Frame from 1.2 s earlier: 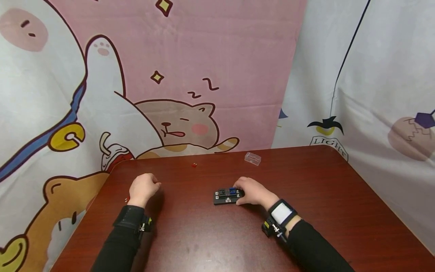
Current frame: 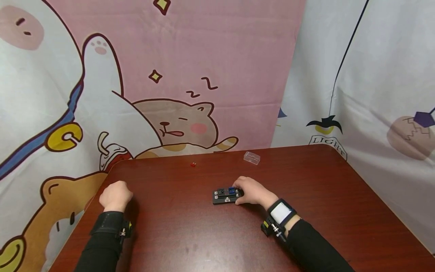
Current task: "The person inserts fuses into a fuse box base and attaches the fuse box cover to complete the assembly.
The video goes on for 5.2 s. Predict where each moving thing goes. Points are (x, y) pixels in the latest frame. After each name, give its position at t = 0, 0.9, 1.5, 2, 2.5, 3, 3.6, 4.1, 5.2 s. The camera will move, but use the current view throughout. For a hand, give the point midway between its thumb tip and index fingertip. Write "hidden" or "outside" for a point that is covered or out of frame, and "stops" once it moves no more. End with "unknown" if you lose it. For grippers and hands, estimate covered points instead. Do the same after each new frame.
left hand: (123, 194) (122, 195) (121, 195) (120, 197) (120, 196) (120, 196) (120, 196) (126, 194) (160, 189)

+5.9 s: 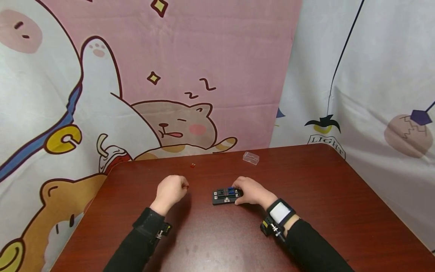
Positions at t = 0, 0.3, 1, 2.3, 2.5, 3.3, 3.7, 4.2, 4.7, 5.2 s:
small red fuse: (188, 187) (201, 186) (216, 187) (221, 188) (222, 188) hidden hidden hidden hidden hidden
left hand: (185, 189) (199, 188) (216, 188) (220, 189) stops

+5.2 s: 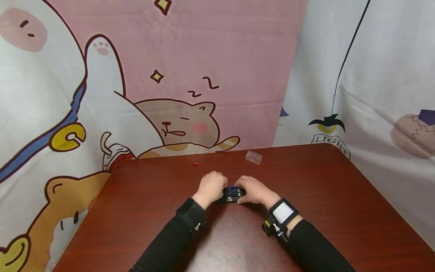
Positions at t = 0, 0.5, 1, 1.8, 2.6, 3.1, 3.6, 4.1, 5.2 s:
left hand: (223, 190) (223, 189) (215, 178) (193, 165) (192, 166) (193, 167) (195, 167) stops

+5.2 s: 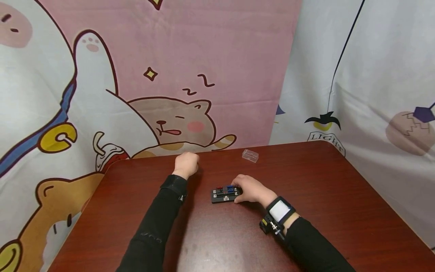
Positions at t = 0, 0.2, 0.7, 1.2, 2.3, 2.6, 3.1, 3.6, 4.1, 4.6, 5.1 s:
small red fuse: hidden hidden (206, 167) (211, 176) (221, 188) hidden hidden hidden hidden hidden hidden
left hand: (193, 166) (196, 165) (203, 169) (209, 176) (219, 190) stops

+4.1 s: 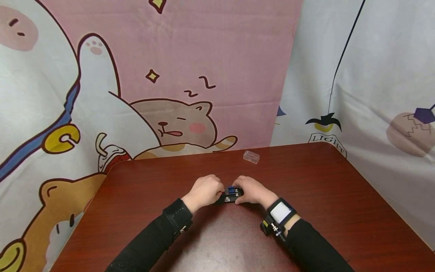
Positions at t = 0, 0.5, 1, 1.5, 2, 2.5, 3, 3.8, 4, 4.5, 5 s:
right hand: (233, 198) (233, 198) (233, 198) (233, 197) (233, 198) (233, 198) (233, 198) (233, 198) (233, 198) (233, 194) (241, 179)

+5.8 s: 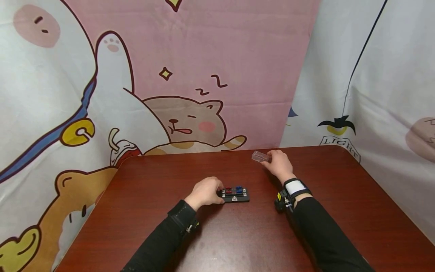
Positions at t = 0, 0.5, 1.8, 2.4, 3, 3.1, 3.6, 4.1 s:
clear plastic fuse box cover: (260, 157) (260, 158) (253, 163) (242, 170) (234, 181) (233, 183) (232, 188) (233, 189)
right hand: (266, 160) (265, 160) (259, 166) (248, 174) (240, 183) (239, 185) (238, 190) (238, 191)

